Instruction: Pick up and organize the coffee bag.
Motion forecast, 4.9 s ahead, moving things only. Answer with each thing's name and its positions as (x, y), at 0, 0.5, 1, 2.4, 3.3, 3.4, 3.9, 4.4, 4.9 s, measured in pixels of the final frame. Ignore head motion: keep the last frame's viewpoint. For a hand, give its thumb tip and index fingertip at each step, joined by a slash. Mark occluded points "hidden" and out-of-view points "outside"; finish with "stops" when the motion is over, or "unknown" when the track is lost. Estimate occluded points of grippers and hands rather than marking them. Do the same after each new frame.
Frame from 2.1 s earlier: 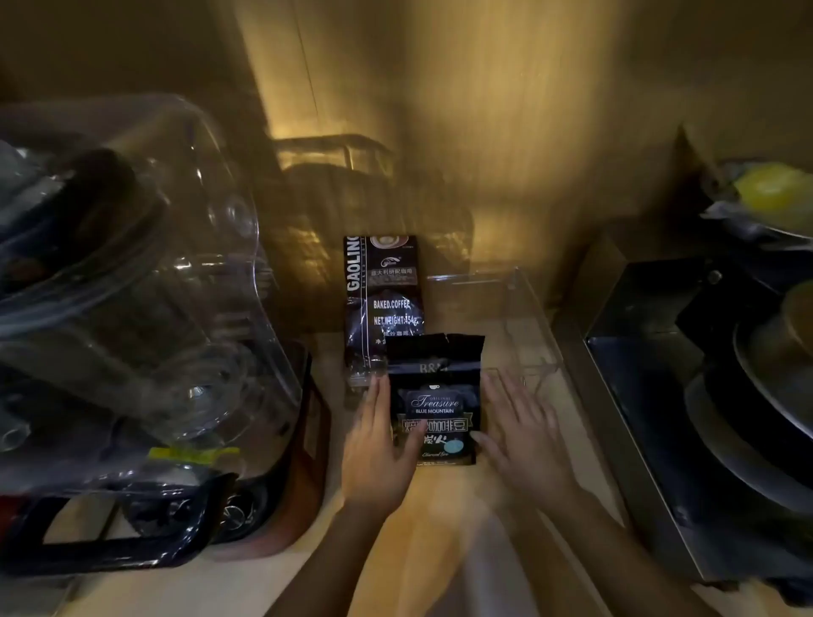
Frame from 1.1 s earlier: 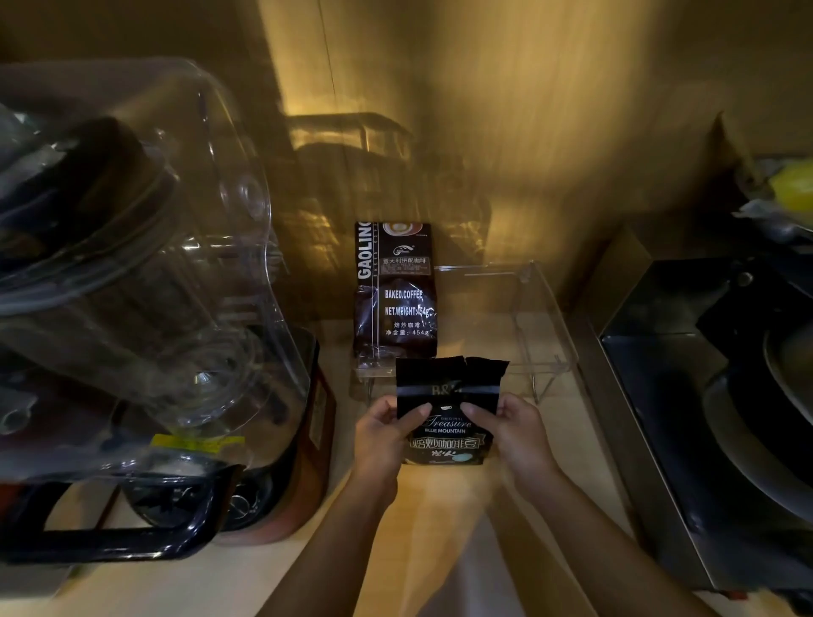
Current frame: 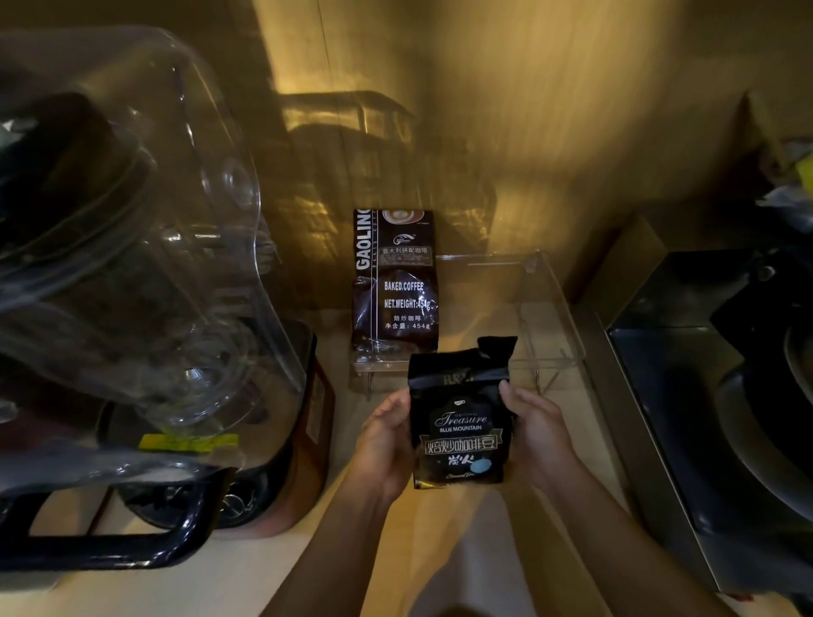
black coffee bag: (460, 420) (466, 435) (474, 439) (476, 436) (476, 438) (476, 439) (475, 435) (474, 439) (473, 442)
left hand: (413, 395)/(427, 389) (436, 422)/(444, 396) (436, 408)/(454, 400) (463, 457)/(456, 403) (460, 416)/(469, 420) (460, 417)/(468, 421) (445, 407)/(443, 418) (470, 433)/(461, 415) (444, 404)/(450, 410)
right hand: (497, 385)/(483, 391) (499, 423)/(488, 406) (503, 409)/(489, 404) (498, 456)/(485, 412) (482, 411)/(480, 408) (482, 412)/(478, 409) (502, 425)/(496, 412) (478, 441)/(480, 413) (501, 394)/(481, 401)

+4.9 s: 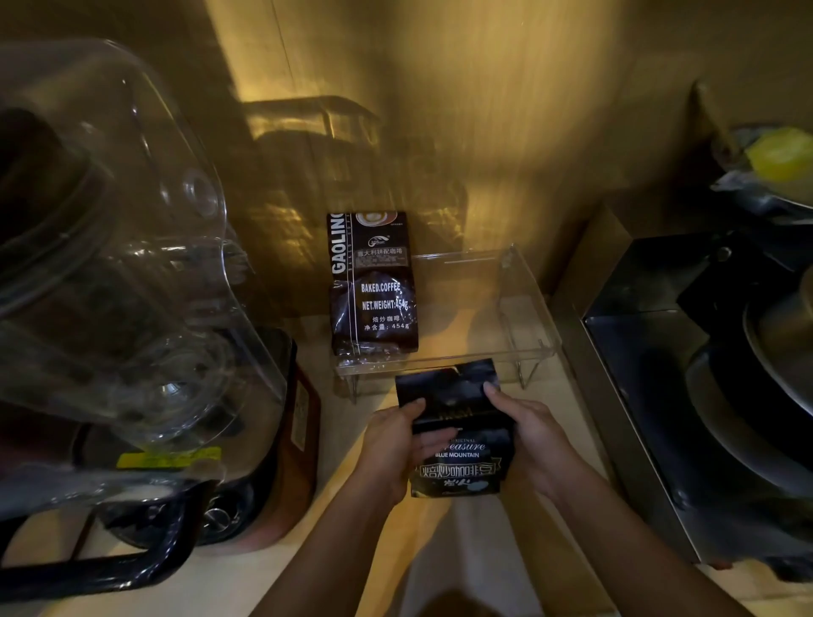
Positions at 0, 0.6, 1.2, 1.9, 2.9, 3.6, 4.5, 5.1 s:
black coffee bag: (457, 436) (460, 440) (459, 440) (463, 452) (463, 446) (460, 441) stops
left hand: (427, 402)/(434, 407) (432, 399)/(425, 402) (426, 413)/(433, 401) (462, 401)/(469, 406) (470, 412)/(493, 396) (453, 402)/(457, 395) (426, 387)/(410, 393) (410, 393)/(412, 399)
right hand: (482, 387)/(463, 396) (482, 422)/(483, 409) (481, 418)/(482, 401) (481, 414)/(485, 408) (499, 394)/(492, 400) (498, 390)/(495, 396) (503, 386)/(499, 392) (458, 403)/(452, 400)

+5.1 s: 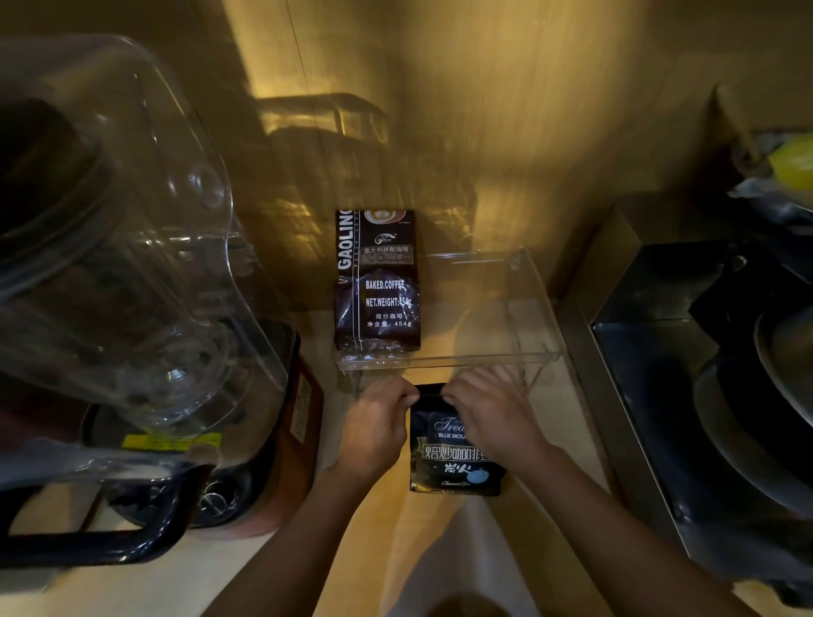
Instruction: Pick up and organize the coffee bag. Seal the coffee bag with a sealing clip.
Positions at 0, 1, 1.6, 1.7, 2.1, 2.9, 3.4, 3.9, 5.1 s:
black coffee bag: (453, 441) (452, 442) (457, 439) (458, 438) (467, 450) (460, 457) (463, 460) (458, 459) (454, 468)
light blue sealing clip: (557, 494) (557, 494) (557, 494) (557, 494) (557, 494) (557, 494) (557, 489) (543, 433) (518, 443)
left hand: (409, 391)/(411, 397) (405, 393)/(407, 399) (408, 398)/(413, 396) (415, 401)/(417, 394) (480, 413)/(487, 403) (467, 418)/(474, 406) (480, 398)/(484, 397) (458, 414)/(481, 415) (490, 426)/(485, 432)
right hand: (457, 404)/(451, 400) (476, 407)/(471, 401) (508, 388)/(503, 390) (507, 390)/(502, 392) (509, 393)/(506, 398) (515, 399)/(514, 397) (551, 492)/(562, 483) (532, 438)/(540, 435) (532, 459)/(538, 446)

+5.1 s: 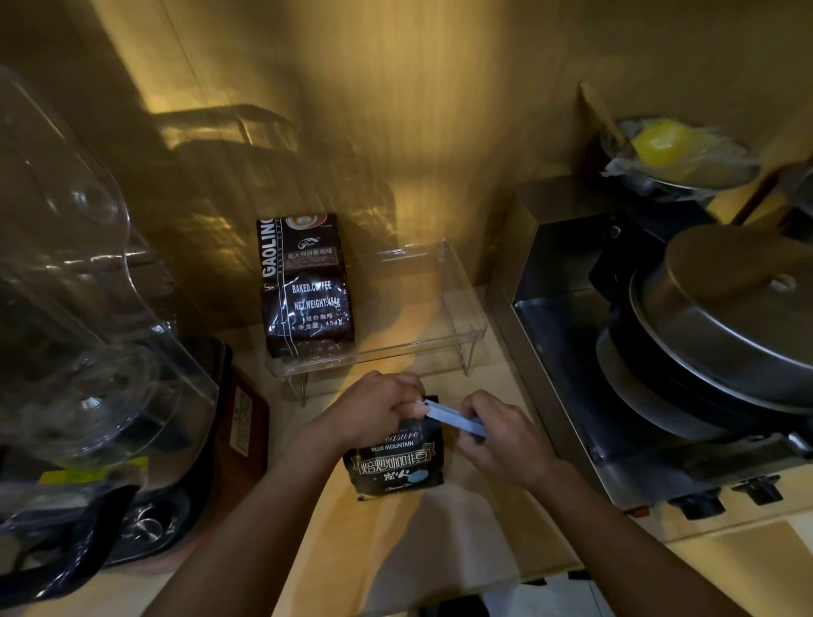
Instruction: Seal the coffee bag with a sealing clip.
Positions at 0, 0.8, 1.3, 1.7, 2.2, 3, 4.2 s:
black coffee bag: (395, 452) (390, 443) (386, 436) (388, 436) (390, 439) (388, 437) (399, 434)
light blue sealing clip: (453, 419) (466, 393) (463, 381) (449, 387) (431, 389) (434, 384) (393, 386)
left hand: (424, 406)/(421, 413) (388, 393)/(405, 397) (376, 389)/(388, 392) (402, 381)/(407, 376) (403, 383)/(401, 384) (408, 381)/(406, 384) (394, 386)/(398, 383)
right hand: (466, 431)/(470, 418) (478, 410)/(473, 405) (475, 400)/(472, 388) (459, 400)/(448, 357) (437, 399)/(430, 379) (448, 396)/(450, 387) (424, 394)/(424, 379)

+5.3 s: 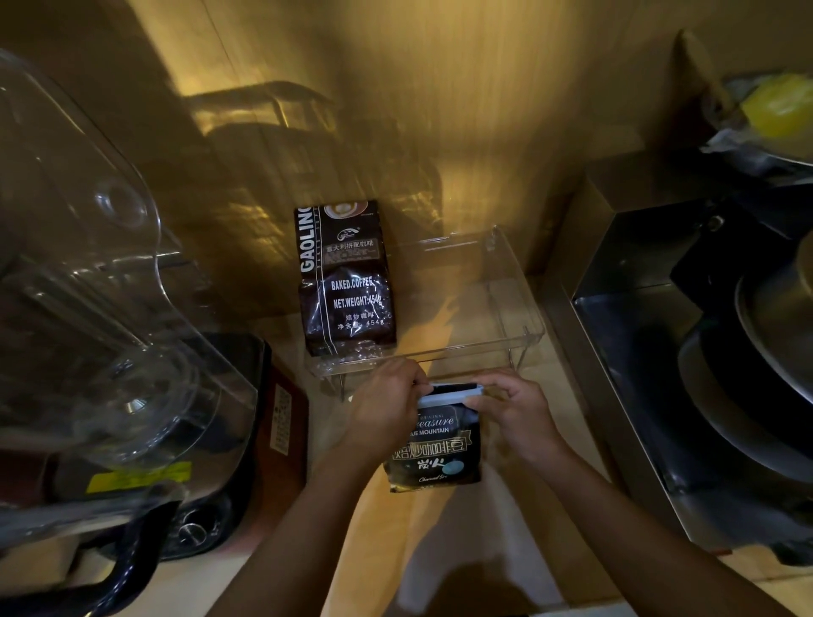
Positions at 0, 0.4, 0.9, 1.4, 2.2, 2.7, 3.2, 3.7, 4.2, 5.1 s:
black coffee bag: (433, 439) (432, 438) (430, 438) (429, 439) (425, 443) (424, 444) (421, 438) (420, 438) stops
light blue sealing clip: (432, 398) (429, 395) (430, 393) (435, 395) (427, 400) (425, 400) (415, 396) (413, 396) (413, 400) (401, 400)
left hand: (427, 379)/(423, 384) (429, 403)/(423, 365) (439, 398)/(434, 381) (434, 396)/(431, 379) (423, 399)/(422, 385) (419, 395)/(412, 385) (401, 396)/(393, 386) (400, 405)/(391, 390) (398, 411)/(391, 401) (379, 408)/(372, 398)
right hand: (467, 397)/(467, 384) (466, 397)/(466, 384) (464, 401)/(467, 389) (453, 392)/(455, 390) (444, 396)/(447, 398) (437, 400)/(443, 393) (437, 394)/(442, 386) (438, 399)/(444, 389) (425, 400)/(439, 395) (413, 408)/(417, 393)

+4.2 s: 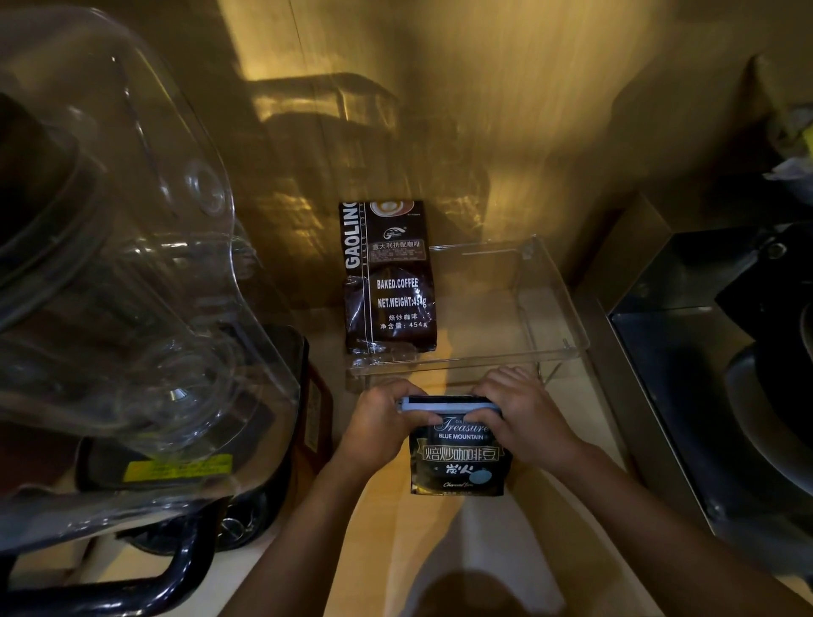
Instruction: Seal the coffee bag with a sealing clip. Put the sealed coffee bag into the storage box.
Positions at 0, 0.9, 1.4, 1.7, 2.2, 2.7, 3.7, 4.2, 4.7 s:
black coffee bag: (457, 448) (453, 448) (453, 450) (453, 451) (459, 449) (462, 457) (463, 447) (482, 393) (535, 241)
light blue sealing clip: (452, 406) (439, 405) (436, 406) (447, 405) (455, 405) (446, 422) (459, 410) (476, 339) (537, 165)
left hand: (436, 416)/(429, 405) (418, 412)/(411, 401) (412, 408)/(411, 399) (412, 410)/(412, 402) (407, 408)/(412, 401) (422, 426)/(418, 412) (449, 507)/(440, 439) (461, 459)/(439, 398) (498, 312)/(474, 253)
right hand: (467, 408)/(478, 402) (450, 414)/(455, 399) (431, 406)/(428, 392) (411, 414)/(406, 394) (431, 413)/(418, 400) (424, 430)/(417, 371) (477, 498)/(472, 436) (491, 446)/(496, 375) (535, 299)/(559, 234)

